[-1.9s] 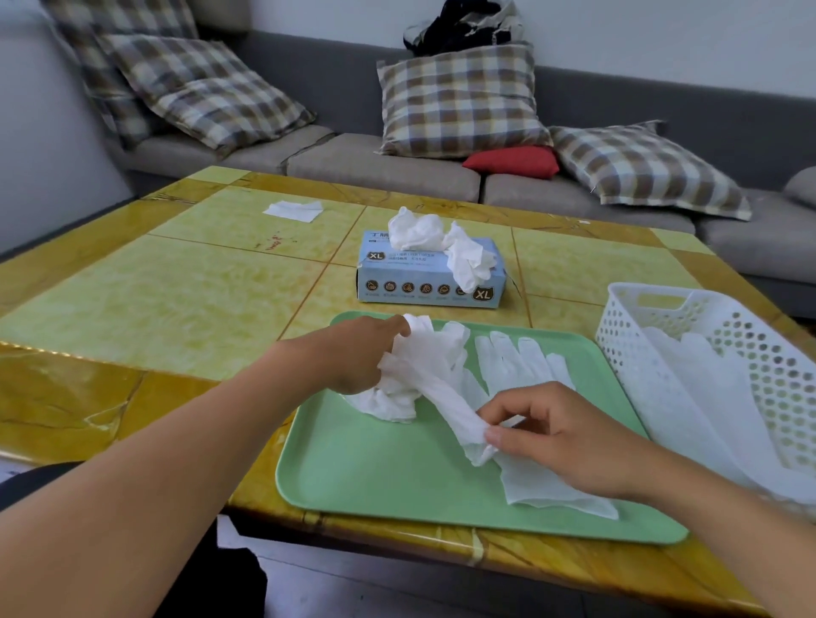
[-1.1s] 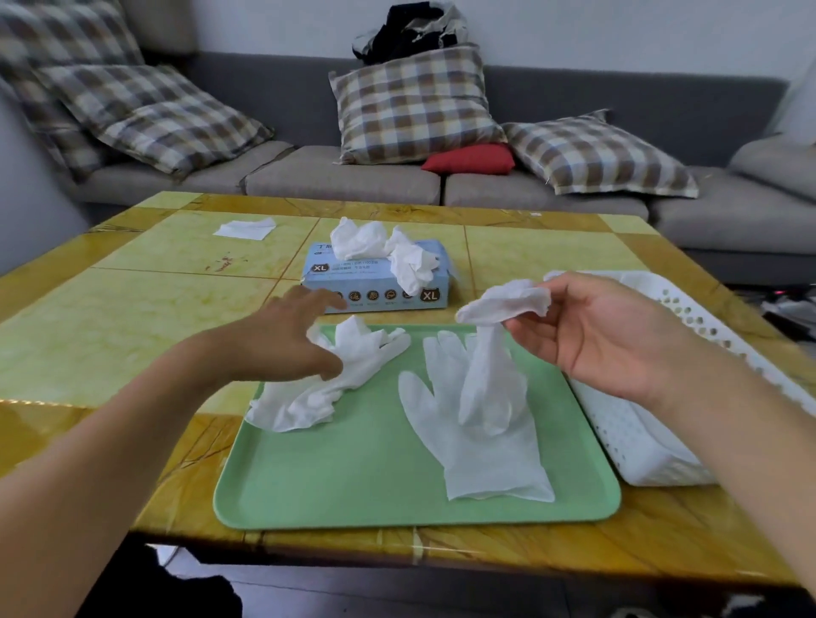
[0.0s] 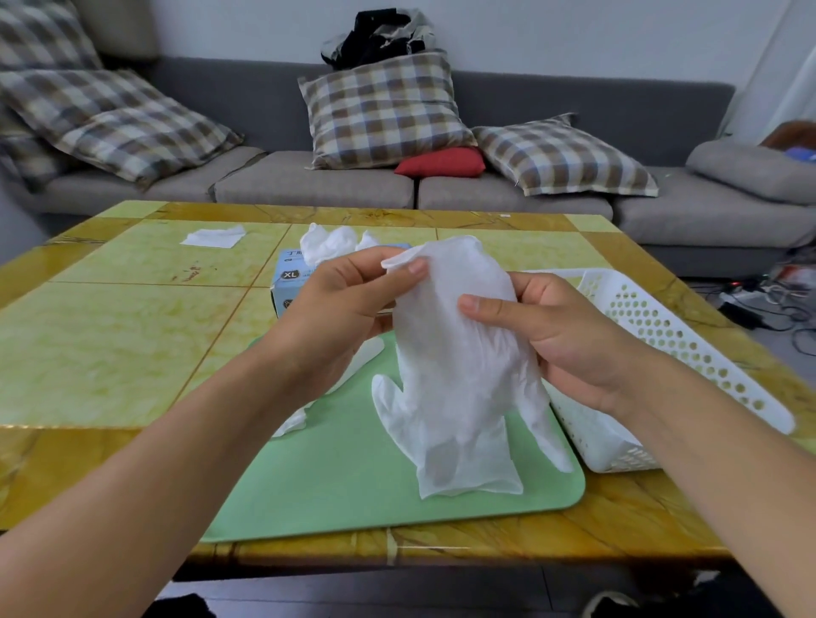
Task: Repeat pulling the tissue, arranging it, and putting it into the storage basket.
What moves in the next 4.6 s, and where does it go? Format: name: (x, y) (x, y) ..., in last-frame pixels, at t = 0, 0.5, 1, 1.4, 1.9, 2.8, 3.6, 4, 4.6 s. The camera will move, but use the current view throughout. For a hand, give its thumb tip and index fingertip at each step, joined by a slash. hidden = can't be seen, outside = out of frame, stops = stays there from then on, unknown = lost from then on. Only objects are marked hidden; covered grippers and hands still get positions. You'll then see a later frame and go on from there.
white disposable glove: (459, 350) (442, 382) (457, 299) (448, 377) (456, 413) (449, 415) (460, 414) stops
left hand: (420, 267)/(437, 270) (440, 328)/(439, 333) (414, 290)/(447, 259) (417, 407)/(437, 405) (436, 465)/(435, 452) (389, 378)/(381, 378) (452, 456)/(440, 387) (455, 454)/(434, 397) (456, 435)/(439, 384)
right hand: (468, 307)/(448, 298) (455, 328)/(434, 323) (488, 311)/(473, 287) (493, 406)/(467, 418) (509, 467)/(478, 448) (435, 358)/(450, 342) (449, 349)/(463, 338) (456, 341)/(478, 326) (455, 367)/(444, 348)

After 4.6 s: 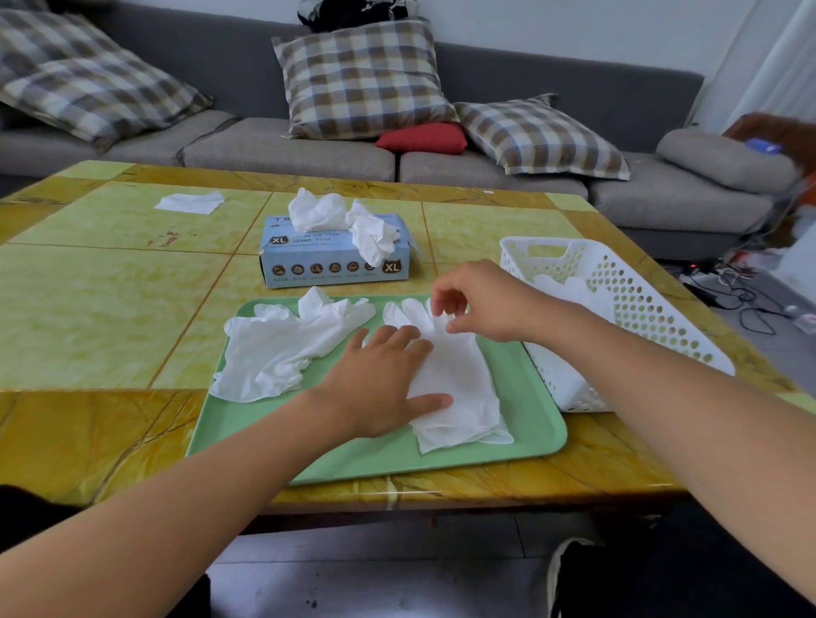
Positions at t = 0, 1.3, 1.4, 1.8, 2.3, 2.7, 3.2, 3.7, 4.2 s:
white disposable glove: (454, 376) (479, 307) (511, 283) (686, 210) (620, 202) (615, 312) (610, 360) (581, 326) (581, 326)
white disposable glove: hidden (512, 312) (561, 285) (763, 207) (660, 198) (635, 314) (628, 359) hidden hidden
left hand: (451, 393)/(432, 348) (501, 224)/(513, 221) (546, 176)/(562, 176) (713, 81)/(704, 96) (644, 183)/(627, 183) (606, 363)/(607, 352) (581, 352)/(568, 322) (444, 274)/(448, 277) (272, 365)/(272, 313)
right hand: (448, 331)/(438, 314) (512, 242)/(483, 243) (559, 194)/(528, 189) (762, 98)/(716, 99) (668, 195)/(663, 175) (643, 358)/(629, 347) (593, 380)/(556, 304) (482, 286)/(474, 260) (309, 361)/(304, 354)

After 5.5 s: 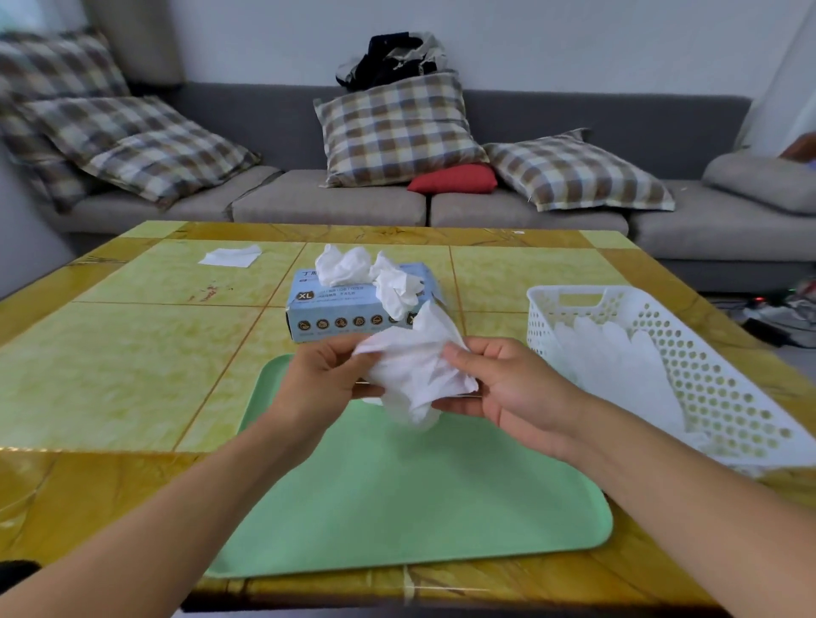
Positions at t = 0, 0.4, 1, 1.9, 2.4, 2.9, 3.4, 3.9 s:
white disposable glove: (414, 363) (499, 345) (485, 408) (462, 436) (471, 293) (457, 426) (453, 459) (465, 481)
white disposable glove: (405, 382) (306, 389) (343, 435) (343, 435) (343, 435) (343, 435) (368, 424) (356, 345)
left hand: (372, 350)/(389, 349) (274, 323)/(295, 332) (447, 362)/(452, 357) (446, 365)/(457, 358) (430, 258)/(442, 236) (429, 479)/(441, 476) (405, 428)/(397, 367) (355, 324)/(370, 322)
right hand: (444, 351)/(424, 358) (517, 280)/(486, 281) (472, 326)/(453, 335) (472, 355)/(444, 361) (497, 263)/(499, 248) (493, 495)/(491, 483) (459, 492)/(456, 415) (411, 429)/(410, 354)

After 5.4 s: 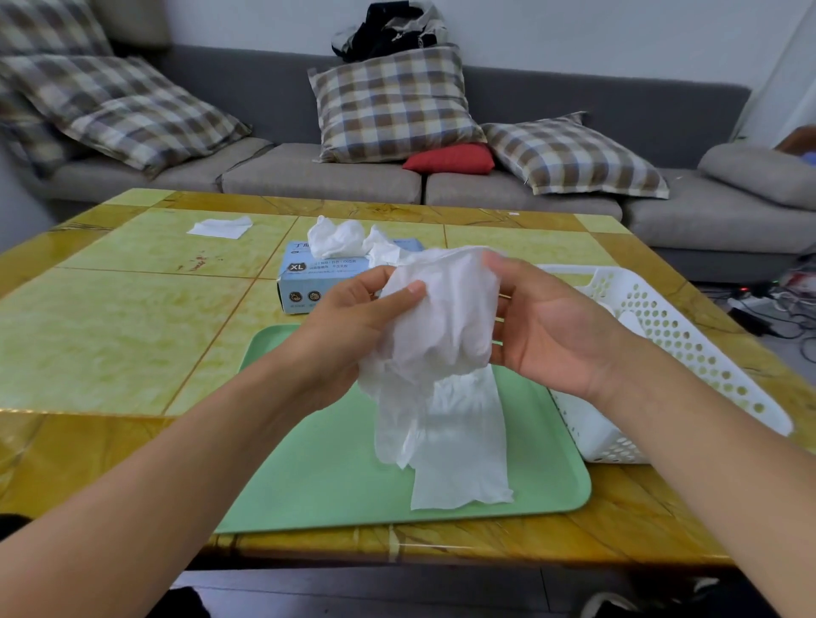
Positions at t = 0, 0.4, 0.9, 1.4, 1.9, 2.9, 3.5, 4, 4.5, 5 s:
white disposable glove: (431, 331) (449, 343) (459, 377) (473, 240) (440, 351) (478, 247) (459, 372) (451, 407) (455, 408) (459, 420)
left hand: (422, 289)/(436, 289) (412, 286)/(409, 301) (440, 318)/(444, 325) (437, 253)/(446, 236) (415, 371)/(425, 372) (427, 260)/(442, 246) (428, 399)/(433, 394) (417, 468)/(415, 446) (460, 502)/(442, 486) (462, 502)/(444, 428)
right hand: (476, 264)/(448, 276) (477, 283)/(457, 287) (464, 306)/(438, 323) (499, 226)/(486, 211) (486, 383)/(500, 391) (511, 261)/(506, 260) (501, 402)/(509, 400) (498, 472)/(492, 446) (485, 508)/(473, 479) (471, 444)/(480, 445)

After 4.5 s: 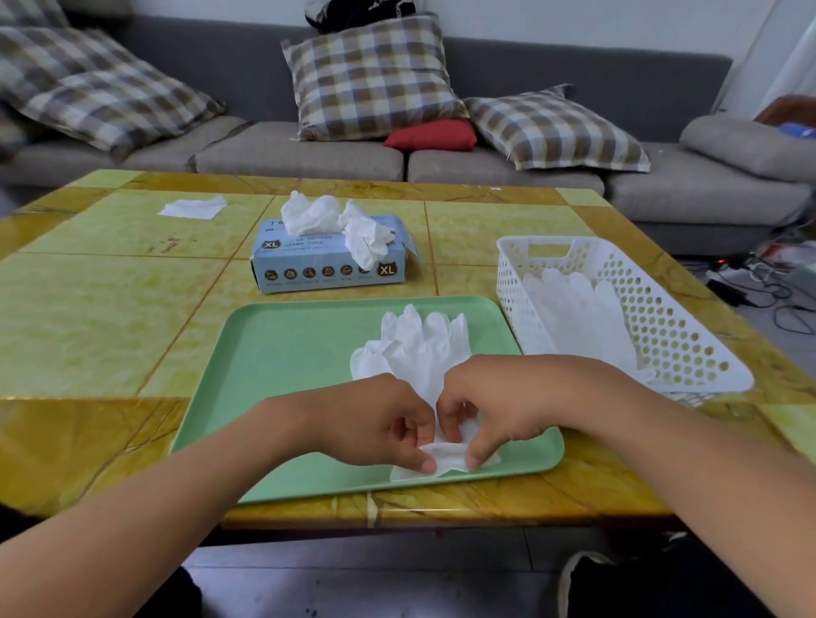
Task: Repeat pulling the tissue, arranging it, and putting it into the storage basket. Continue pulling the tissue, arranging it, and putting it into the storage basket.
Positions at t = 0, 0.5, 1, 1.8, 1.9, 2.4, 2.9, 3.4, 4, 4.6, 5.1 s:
white disposable glove: (418, 389) (419, 386) (395, 333) (755, 175) (749, 170) (680, 182) (671, 258) (651, 315) (621, 316) hidden hidden
white disposable glove: (421, 370) (423, 381) (403, 329) (666, 220) (668, 221) (618, 239) (604, 310) (597, 354) (579, 347) hidden hidden
bunch of crumpled white gloves: (338, 224) (338, 224) (338, 224) (338, 224) (338, 224) (338, 224) (338, 224) (338, 224) (338, 224) (306, 184) (253, 207)
left hand: (436, 467)/(419, 453) (434, 464)/(419, 396) (398, 248)/(404, 235) (688, 72)/(642, 118) (679, 96)/(653, 109) (601, 273)/(595, 265) (579, 377)/(596, 379) (589, 311)/(580, 307) (582, 364)/(543, 326) (295, 272)/(271, 203) (287, 300)/(286, 238)
right hand: (460, 471)/(450, 445) (446, 411)/(455, 411) (421, 276)/(403, 263) (743, 50)/(688, 82) (714, 81)/(676, 110) (643, 268)/(634, 267) (627, 361)/(625, 375) (582, 352)/(563, 293) (589, 397)/(551, 304) (327, 225)/(371, 196) (303, 219)/(315, 216)

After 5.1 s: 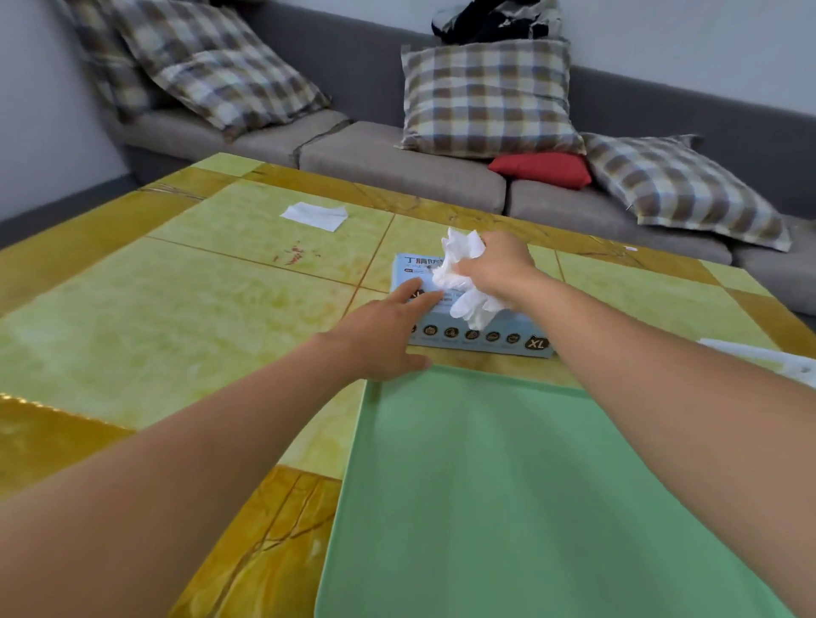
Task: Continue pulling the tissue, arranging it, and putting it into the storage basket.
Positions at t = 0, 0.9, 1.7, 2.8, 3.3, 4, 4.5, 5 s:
bunch of crumpled white gloves: (465, 278) (476, 284) (512, 253) (624, 95) (425, 471) (421, 411) (424, 441) (425, 447)
left hand: (430, 362)/(437, 287) (462, 352)/(451, 307) (462, 356)/(465, 296) (458, 345)/(460, 287) (463, 408)/(445, 384) (453, 459)/(449, 435) (477, 491)/(479, 449) (506, 458)/(474, 342)
right hand: (456, 266)/(468, 264) (482, 298)/(483, 246) (509, 235)/(512, 235) (659, 97)/(625, 112) outside/(433, 456) (518, 515)/(542, 437) outside (519, 526)/(535, 492)

